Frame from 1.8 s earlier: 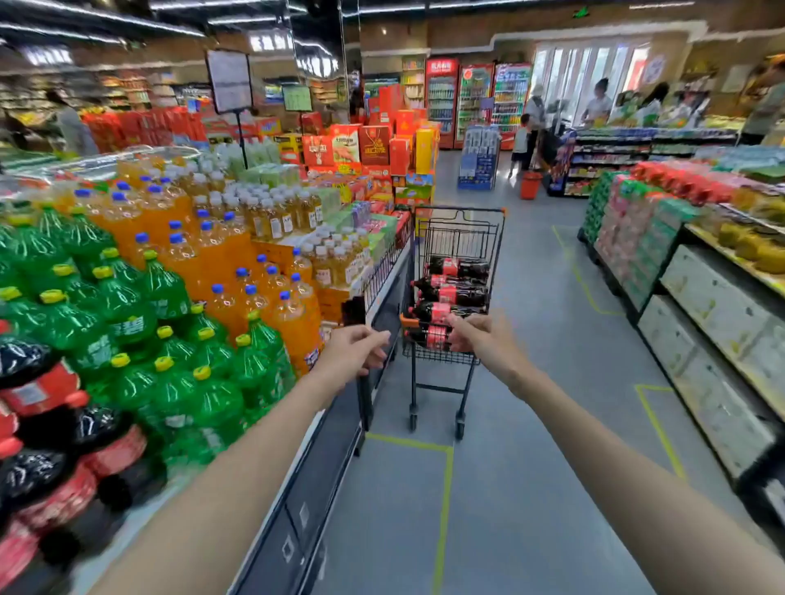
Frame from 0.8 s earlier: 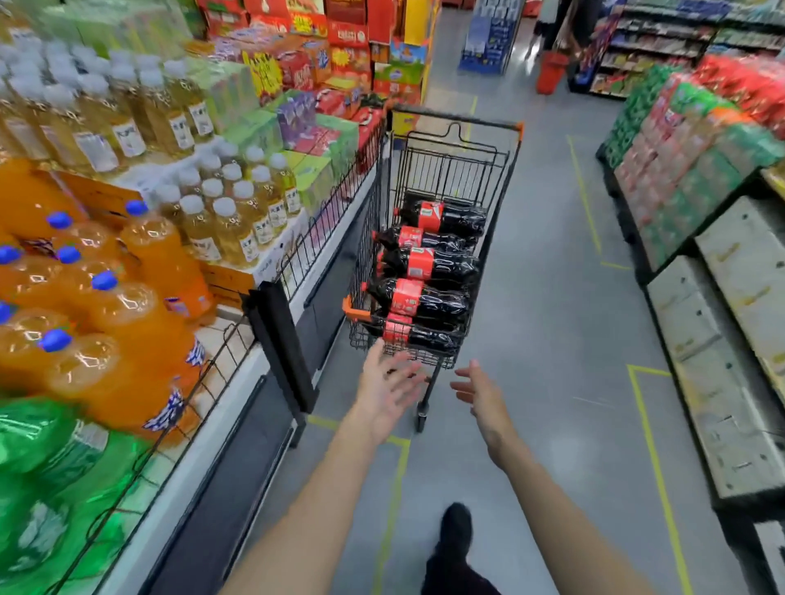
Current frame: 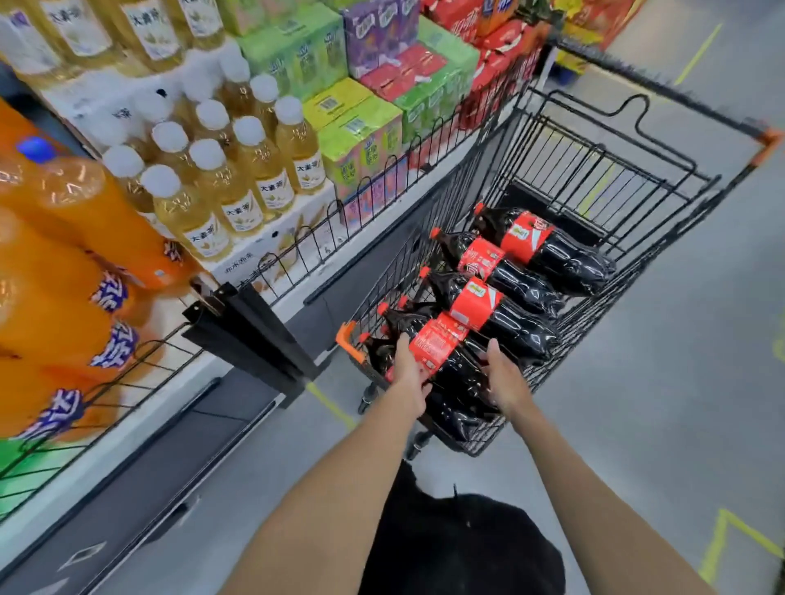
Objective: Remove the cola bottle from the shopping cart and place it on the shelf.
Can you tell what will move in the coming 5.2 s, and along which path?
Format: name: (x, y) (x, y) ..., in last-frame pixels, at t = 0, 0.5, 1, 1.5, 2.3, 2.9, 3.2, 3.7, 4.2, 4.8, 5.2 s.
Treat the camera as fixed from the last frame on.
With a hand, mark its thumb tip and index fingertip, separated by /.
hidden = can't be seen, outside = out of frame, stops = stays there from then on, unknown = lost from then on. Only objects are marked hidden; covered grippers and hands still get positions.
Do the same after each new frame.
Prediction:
large cola bottle with red cap: (446, 353) (438, 353) (436, 345) (428, 299) outside outside hidden hidden hidden hidden outside
left hand: (406, 331)/(428, 349) (396, 310)/(396, 334) (412, 300)/(392, 311) (373, 281)/(413, 276) outside/(13, 590) unknown
right hand: (490, 338)/(475, 354) (456, 339)/(467, 345) (433, 372)/(457, 333) (429, 348)/(452, 295) outside/(109, 553) unknown

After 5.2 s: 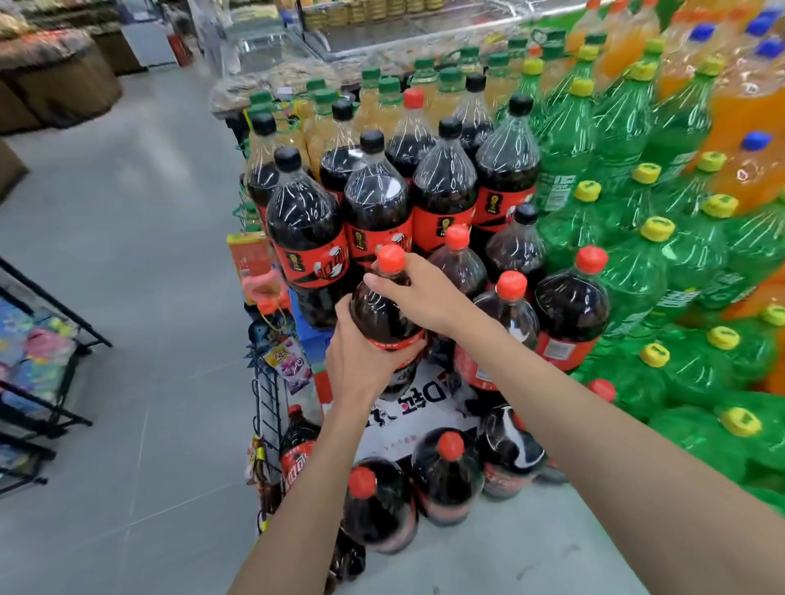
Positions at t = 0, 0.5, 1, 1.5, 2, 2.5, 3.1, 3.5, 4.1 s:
left hand: (423, 336)/(358, 296) (421, 332)/(362, 295) (416, 337)/(349, 291) (426, 358)/(411, 352) outside unknown
right hand: (366, 275)/(377, 283) (364, 276)/(381, 282) (371, 287)/(394, 250) (463, 346)/(451, 355) outside unknown

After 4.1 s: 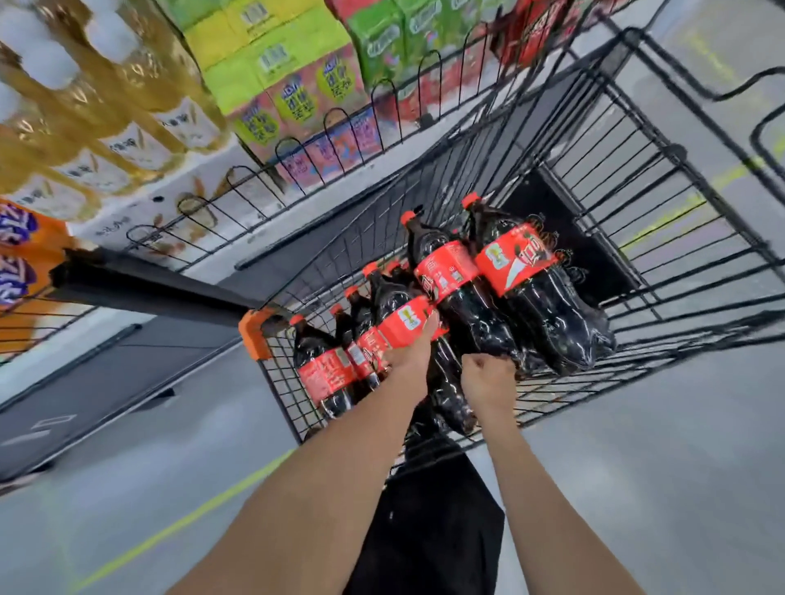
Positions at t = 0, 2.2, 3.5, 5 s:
large cola bottle with red cap: (420, 340) outside outside outside
left hand: (440, 309)/(392, 355) outside outside outside
right hand: (467, 357)/(467, 362) outside outside outside

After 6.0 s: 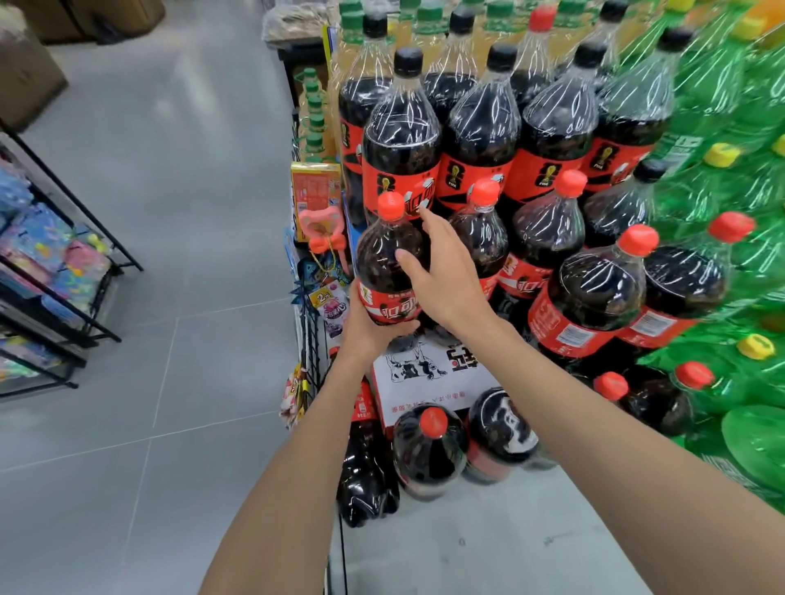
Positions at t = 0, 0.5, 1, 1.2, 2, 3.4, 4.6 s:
left hand: (417, 328)/(372, 280) (410, 328)/(384, 313) (726, 502)/(736, 498) outside unknown
right hand: (401, 249)/(424, 205) (469, 287)/(464, 279) outside outside unknown

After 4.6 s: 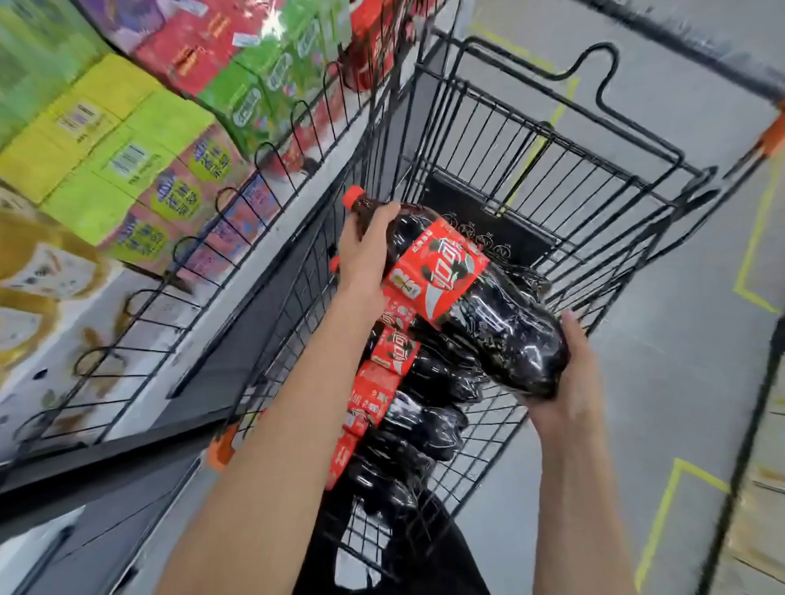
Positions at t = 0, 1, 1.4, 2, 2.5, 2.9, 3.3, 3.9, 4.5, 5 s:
large cola bottle with red cap: (460, 292) outside hidden hidden hidden hidden hidden hidden hidden hidden
left hand: (399, 208)/(387, 211) outside unknown
right hand: (549, 311)/(530, 312) outside unknown

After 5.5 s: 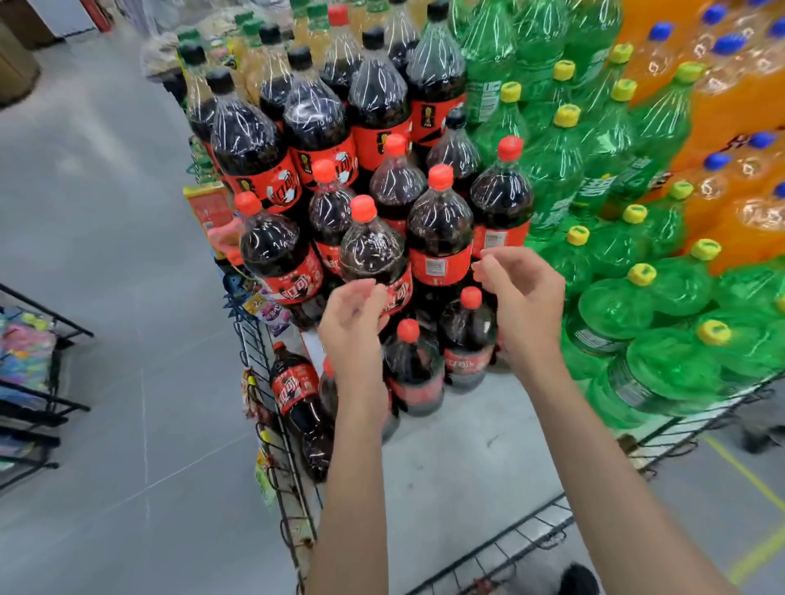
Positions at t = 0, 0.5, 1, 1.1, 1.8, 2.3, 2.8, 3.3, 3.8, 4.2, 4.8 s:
left hand: (380, 290)/(378, 285) (746, 333)/(771, 338) outside outside outside outside outside outside outside outside outside
right hand: (484, 264)/(479, 260) outside outside outside outside outside outside outside outside outside outside

